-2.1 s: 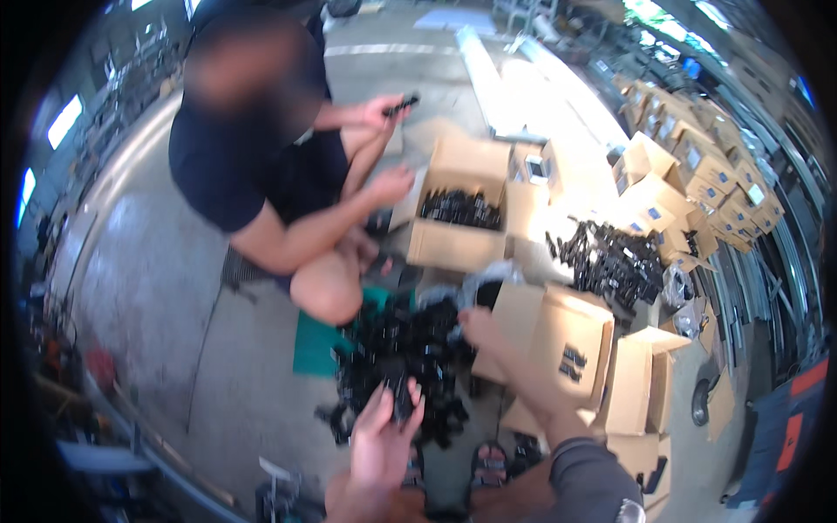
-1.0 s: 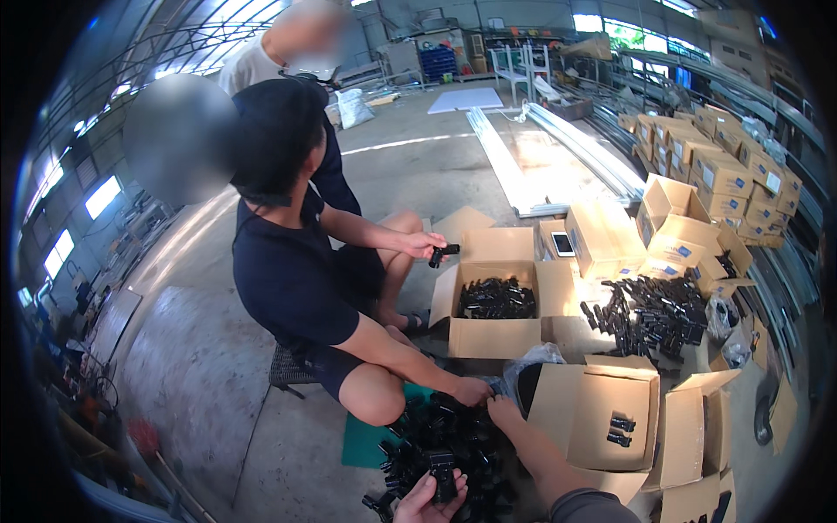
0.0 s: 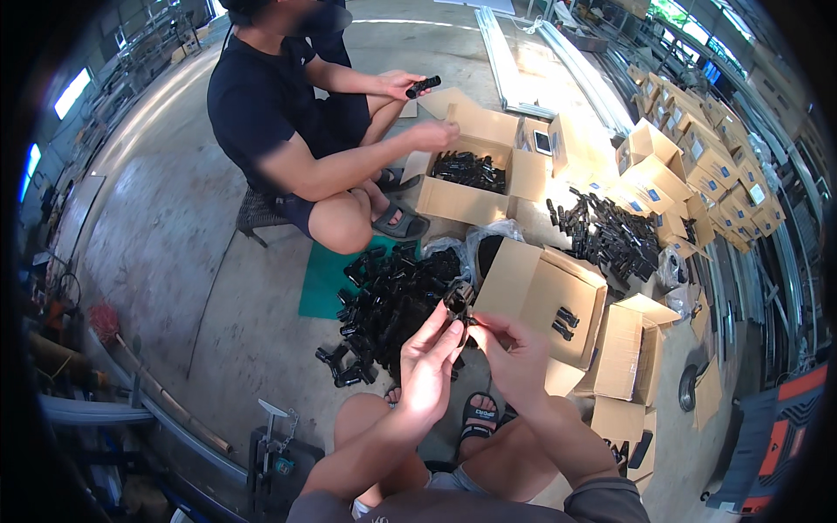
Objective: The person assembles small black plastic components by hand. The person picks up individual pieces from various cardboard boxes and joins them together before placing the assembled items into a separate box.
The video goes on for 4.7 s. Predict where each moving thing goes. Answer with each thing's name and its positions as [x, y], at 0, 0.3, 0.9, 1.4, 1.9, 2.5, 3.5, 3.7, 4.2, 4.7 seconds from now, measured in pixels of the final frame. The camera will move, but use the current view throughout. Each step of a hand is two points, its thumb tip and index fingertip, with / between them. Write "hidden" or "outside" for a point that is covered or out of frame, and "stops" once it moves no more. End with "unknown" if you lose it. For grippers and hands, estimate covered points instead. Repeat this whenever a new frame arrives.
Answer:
black plastic clamp joint: [459, 301] [457, 302] [464, 301] [468, 306] [470, 313] [468, 316] [540, 369] hidden hidden hidden
black plastic clamp joint: [568, 316] [568, 316] [568, 316] [568, 316] [568, 316] [568, 316] [568, 316] [568, 316] [558, 318] [544, 320]
left hand: [455, 327]/[452, 299] [455, 326]/[451, 296] [466, 330]/[452, 290] [470, 335]/[454, 295] [471, 337]/[461, 298] [467, 338]/[461, 299] [494, 367]/[485, 324] [493, 370]/[490, 332] [479, 365]/[481, 331] [489, 366]/[491, 334]
right hand: [477, 330]/[477, 317] [476, 328]/[477, 314] [487, 326]/[484, 314] [487, 322]/[484, 322] [483, 327]/[484, 327] [480, 329]/[486, 330] [548, 359]/[549, 353] [538, 399]/[543, 393] [552, 335]/[567, 313] [562, 331]/[566, 333]

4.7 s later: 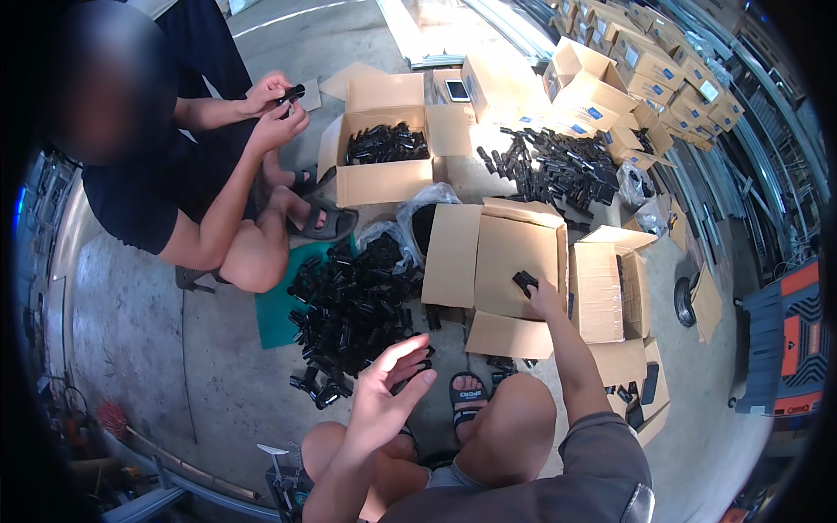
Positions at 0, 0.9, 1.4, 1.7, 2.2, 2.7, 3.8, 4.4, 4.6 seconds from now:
black plastic clamp joint: [501, 290] [336, 420] [274, 446] [275, 445] [273, 431] [273, 433] [289, 289] [317, 297] [312, 307]
left hand: [432, 376]/[425, 338] [383, 336]/[412, 325] [376, 346]/[382, 323] [380, 354]/[353, 304] [378, 353]/[356, 302] [372, 362]/[349, 306] [363, 350]/[345, 318] [359, 343]/[340, 312] [355, 339]/[342, 309]
right hand: [530, 285]/[535, 285] [464, 327]/[449, 307] [423, 361]/[412, 348] [433, 357]/[423, 343] [418, 361]/[407, 349] [412, 369]/[397, 357] [431, 239]/[428, 235] [426, 234]/[427, 222] [422, 215]/[425, 204]

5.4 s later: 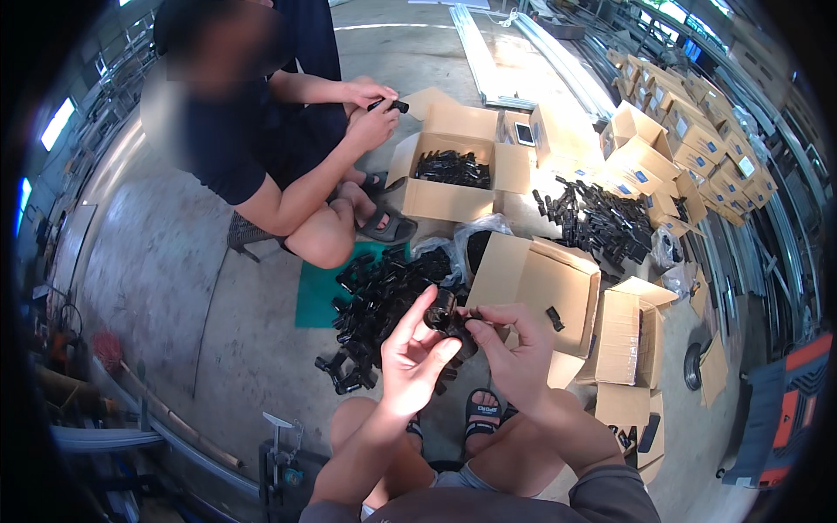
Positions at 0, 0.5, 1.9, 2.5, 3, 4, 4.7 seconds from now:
black plastic clamp joint: [449, 322] [461, 330] [461, 311] [425, 313] [406, 311] [419, 292] [448, 296]
left hand: [457, 344]/[430, 287] [469, 345]/[457, 302] [458, 330]/[453, 305] [418, 321]/[420, 310] [391, 314]/[401, 305] [408, 301]/[414, 290] [434, 306]/[442, 288]
right hand: [478, 324]/[479, 312] [482, 330]/[479, 319] [473, 316]/[469, 308] [461, 268]/[457, 276] [443, 271]/[442, 273] [453, 270]/[453, 267] [476, 293]/[468, 279]

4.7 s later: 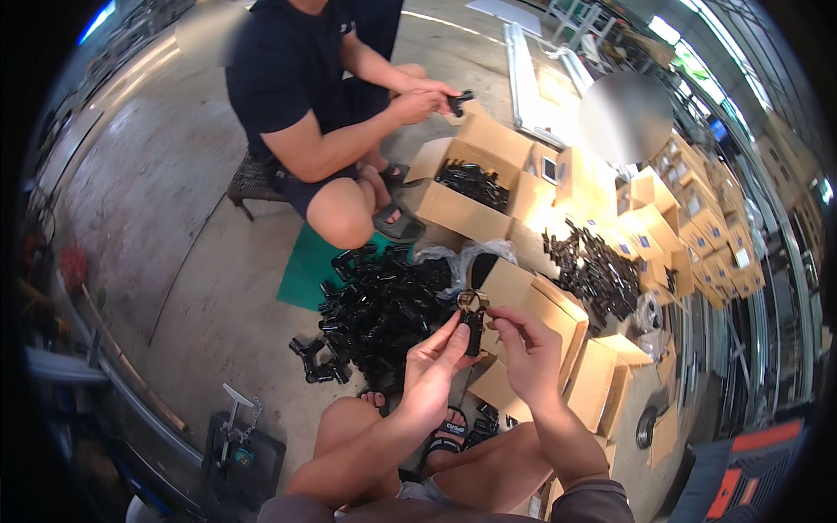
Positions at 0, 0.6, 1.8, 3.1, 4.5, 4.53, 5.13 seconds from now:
black plastic clamp joint: [472, 320] [482, 336] [490, 339] [484, 341] [503, 372] [520, 368] hidden
left hand: [459, 328]/[466, 310] [475, 360]/[468, 324] [473, 364]/[473, 328] [470, 363]/[470, 330] [484, 395]/[494, 346] [485, 397]/[494, 345] [453, 367]/[453, 341]
right hand: [500, 324]/[496, 309] [496, 357]/[501, 342] [502, 356]/[506, 350] [494, 360]/[506, 351] [528, 348]/[524, 336] [541, 348]/[535, 338] [522, 444]/[526, 447]

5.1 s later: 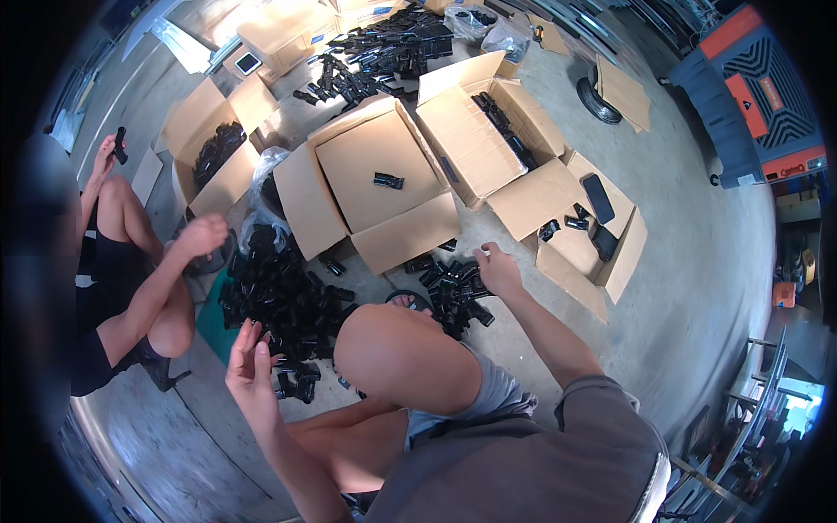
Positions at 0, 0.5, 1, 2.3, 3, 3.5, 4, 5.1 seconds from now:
black plastic clamp joint: [388, 180] [388, 180] [388, 180] [388, 180] [388, 180] [385, 173] [381, 166] [273, 245]
stack of black plastic clamp halves: [603, 242] [603, 242] [599, 241] [585, 242] [492, 196] [365, 197] stops
left hand: [259, 344]/[247, 321] [214, 348]/[210, 332] [255, 366]/[245, 350] [271, 377]/[257, 354] [309, 377]/[290, 340] [304, 382]/[281, 352] [311, 380]/[293, 348] [247, 340]/[233, 313]
right hand: [475, 254]/[486, 248] [592, 249]/[595, 242] [596, 260]/[610, 236] [573, 264]/[600, 238] [485, 227]/[504, 180] [384, 215]/[377, 177] [394, 174]/[410, 155] [265, 222]/[263, 209]

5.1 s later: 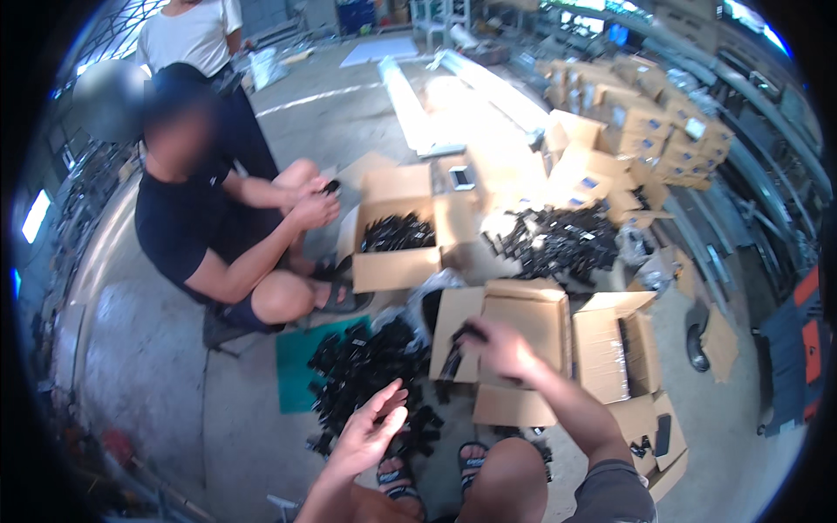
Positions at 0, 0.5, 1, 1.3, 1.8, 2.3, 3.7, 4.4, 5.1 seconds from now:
black plastic clamp joint: [454, 356] [391, 391] [386, 383] [401, 382] [415, 384] [416, 388] [411, 405] [365, 388] [368, 377]
left hand: [403, 410]/[399, 381] [382, 379]/[391, 369] [391, 401]/[384, 367] [403, 397]/[396, 366] [419, 404]/[417, 373] [428, 414]/[414, 368] [426, 427]/[406, 386] [364, 389]/[359, 373] [366, 377]/[358, 361]
right hand: [465, 338]/[466, 326] [414, 379]/[419, 363] [404, 397]/[412, 371] [414, 402]/[422, 375] [428, 401]/[424, 380] [428, 397]/[427, 367] [427, 415]/[417, 381] [448, 314]/[448, 314] [441, 302]/[441, 299]

